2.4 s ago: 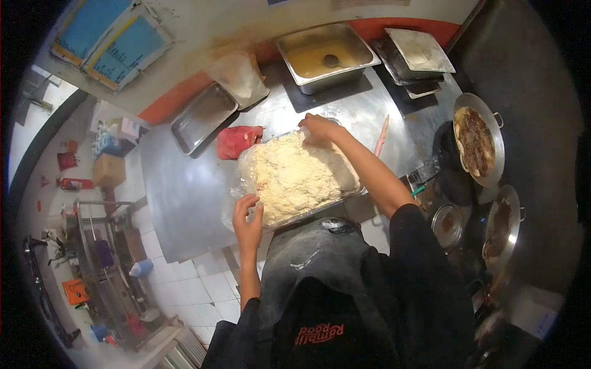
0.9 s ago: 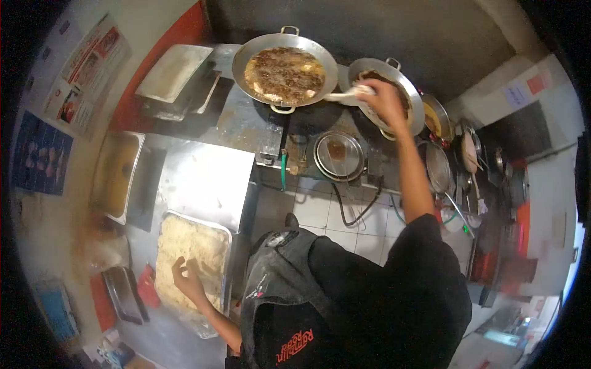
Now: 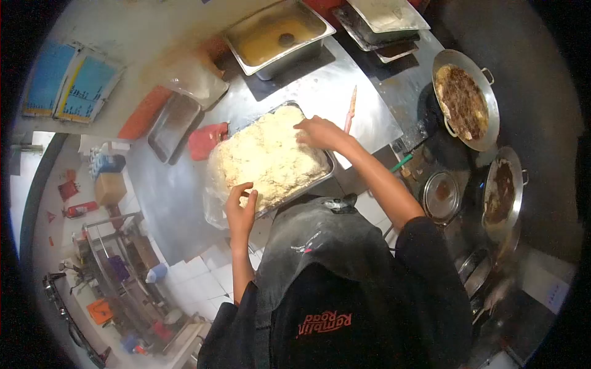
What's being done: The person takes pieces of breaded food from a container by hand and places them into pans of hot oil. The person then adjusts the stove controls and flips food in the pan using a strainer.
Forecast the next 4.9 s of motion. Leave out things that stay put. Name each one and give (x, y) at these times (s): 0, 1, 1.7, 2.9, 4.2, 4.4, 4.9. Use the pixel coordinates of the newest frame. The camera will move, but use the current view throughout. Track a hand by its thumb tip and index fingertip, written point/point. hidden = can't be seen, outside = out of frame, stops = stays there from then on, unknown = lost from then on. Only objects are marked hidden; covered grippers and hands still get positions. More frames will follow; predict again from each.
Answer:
breaded food piece: (299, 137) (496, 164) hidden hidden hidden hidden hidden
left hand: (255, 193)/(251, 185) (304, 185)/(303, 178) (303, 195)/(299, 189) (251, 198)/(251, 191) (269, 215)/(264, 208) (243, 219)/(238, 212) (220, 210)/(217, 203)
right hand: (302, 141)/(298, 127) (500, 172)/(506, 168) (478, 114)/(479, 110) (321, 125)/(319, 111) (320, 126)/(317, 118) (249, 137)/(247, 125) (250, 145)/(245, 131)

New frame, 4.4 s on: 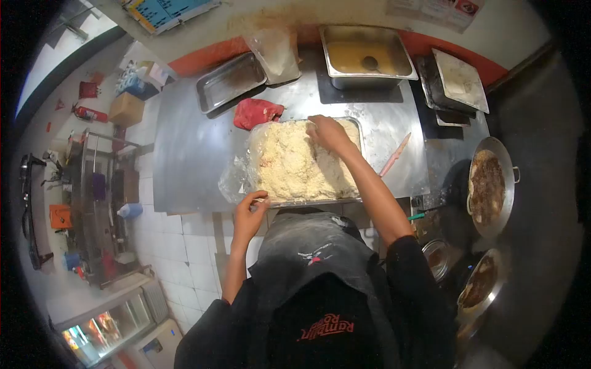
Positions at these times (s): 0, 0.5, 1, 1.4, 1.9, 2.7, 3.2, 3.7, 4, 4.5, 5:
breaded food piece: (311, 135) (307, 133) (407, 151) (492, 282) hidden hidden hidden hidden hidden hidden hidden
breaded food piece: hidden hidden hidden hidden hidden (297, 156) (497, 269) hidden hidden hidden hidden
breaded food piece: hidden hidden hidden hidden hidden hidden hidden hidden hidden (296, 164) (329, 135)
left hand: (268, 203)/(266, 194) (250, 184)/(249, 176) (299, 144)/(297, 125) (299, 147)/(299, 131) (292, 121)/(288, 120) (293, 154)/(299, 131) (296, 166)/(298, 139) (311, 198)/(309, 174) (284, 187)/(280, 172) (268, 183)/(267, 178) (280, 176)/(280, 172)
right hand: (308, 131)/(310, 119) (306, 138)/(307, 123) (413, 158)/(424, 149) (490, 281)/(496, 282) (514, 239)/(518, 236) (300, 172)/(305, 156) (495, 277)/(497, 275) (499, 292)/(503, 292) (468, 194)/(472, 187) (287, 163)/(302, 158) (327, 146)/(335, 132)

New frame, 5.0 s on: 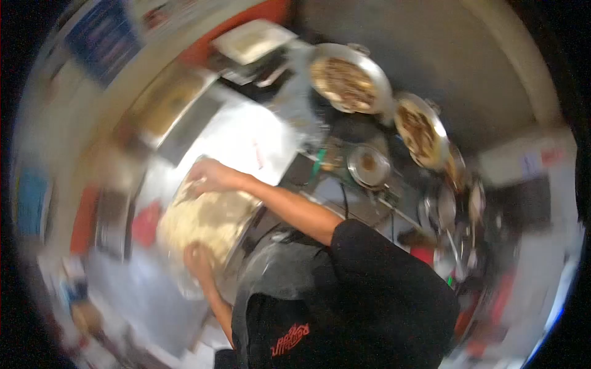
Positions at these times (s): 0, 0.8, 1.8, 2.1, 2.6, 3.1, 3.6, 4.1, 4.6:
breaded food piece: (192, 187) (422, 141) hidden hidden hidden hidden hidden hidden hidden
breaded food piece: hidden hidden (175, 215) (175, 220) (174, 212) (409, 110) hidden hidden hidden
left hand: (201, 247)/(198, 244) (250, 218)/(245, 215) (173, 257)/(166, 255) (171, 254)/(164, 252) (172, 247)/(165, 243) (210, 204)/(203, 200) (218, 226)/(211, 225) (175, 249)/(169, 251) (161, 244)/(160, 246)
right hand: (195, 197)/(191, 183) (430, 127)/(428, 124) (178, 220)/(169, 209) (181, 227)/(169, 213) (179, 217)/(175, 199) (410, 115)/(419, 108) (398, 94)/(398, 91) (180, 224)/(174, 214) (161, 234)/(163, 222)

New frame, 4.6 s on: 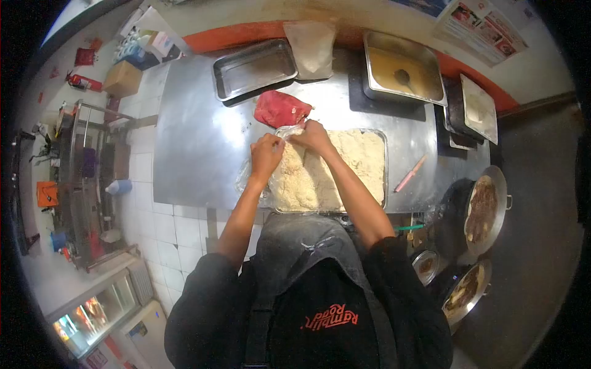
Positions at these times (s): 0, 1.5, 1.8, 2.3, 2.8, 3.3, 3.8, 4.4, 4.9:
clear plastic wrap: (254, 175) (267, 183) (276, 189) (297, 202) (324, 219) (268, 181) (267, 177) (267, 184) (266, 188)
breaded food piece: (295, 140) (326, 154) (440, 191) (468, 293) hidden hidden hidden hidden hidden
left hand: (283, 143)/(279, 142) (277, 145)/(273, 132) (299, 150)/(296, 137) (388, 201)/(387, 191) (351, 217)/(353, 208) (271, 152)/(264, 148) (271, 147)/(266, 148) (265, 149)/(264, 152) (267, 147)/(268, 148)
right hand: (292, 137)/(303, 131) (325, 146)/(342, 137) (456, 199)/(453, 196) (471, 290)/(476, 292) (514, 248)/(517, 245) (291, 150)/(295, 138) (275, 149)/(284, 135) (276, 157)/(285, 144) (267, 152)/(279, 146)

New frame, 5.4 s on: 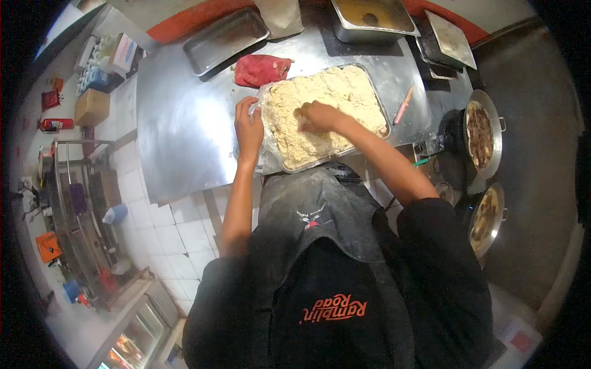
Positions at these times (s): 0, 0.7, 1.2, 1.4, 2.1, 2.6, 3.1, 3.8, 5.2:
clear plastic wrap: (266, 148) (252, 139) stops
breaded food piece: (301, 120) (356, 80) (509, 189) (486, 221) hidden hidden hidden hidden hidden
breaded food piece: hidden hidden hidden hidden (360, 100) (361, 99) (478, 146) hidden hidden
left hand: (257, 108)/(256, 102) (297, 123)/(296, 117) (346, 124)/(332, 110) (345, 122)/(332, 104) (366, 105)/(356, 89) (370, 102)/(364, 91) (346, 123)/(338, 100) (345, 133)/(341, 118) (380, 130)/(387, 109)
right hand: (302, 130)/(298, 113) (361, 81)/(358, 71) (512, 196)/(514, 194) (495, 216)/(498, 215) (412, 89)/(412, 80) (367, 119)/(358, 105) (478, 152)/(475, 153) (503, 204)/(506, 204) (490, 241)/(491, 244)

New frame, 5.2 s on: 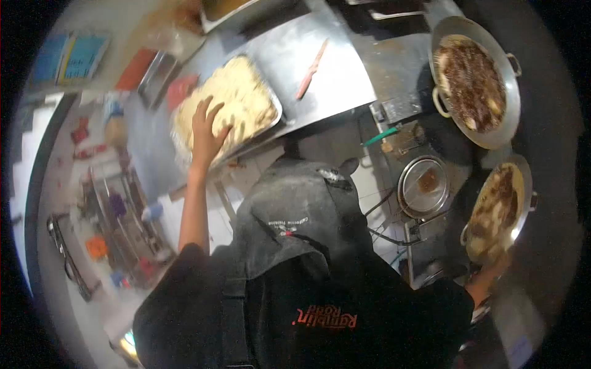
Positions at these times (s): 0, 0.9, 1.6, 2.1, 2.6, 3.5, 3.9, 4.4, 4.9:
wire mesh strainer: (425, 185) (425, 185) (425, 185) (425, 185) (425, 185) (425, 185) (425, 185) (425, 187) (522, 151)
clear plastic wrap: (181, 148) (181, 148) (190, 151) (211, 134) (217, 118) stops
breaded food piece: hidden (244, 93) (237, 97) (343, 125) (505, 213) hidden hidden hidden hidden
left hand: (229, 126)/(222, 105) (191, 133)/(186, 123) (175, 147)/(180, 145) (206, 126)/(214, 100) (295, 160)/(295, 141) (263, 174)/(268, 169) (197, 169)/(200, 165) (254, 142)/(262, 139) (281, 149)/(290, 145)
right hand: (507, 242)/(509, 245) (245, 97)/(254, 83) (229, 105)/(239, 92) (342, 118)/(362, 121) (515, 211)/(518, 224) (377, 118)/(371, 122) (375, 116)/(375, 119) (380, 234)/(379, 227) (469, 226)/(488, 224)

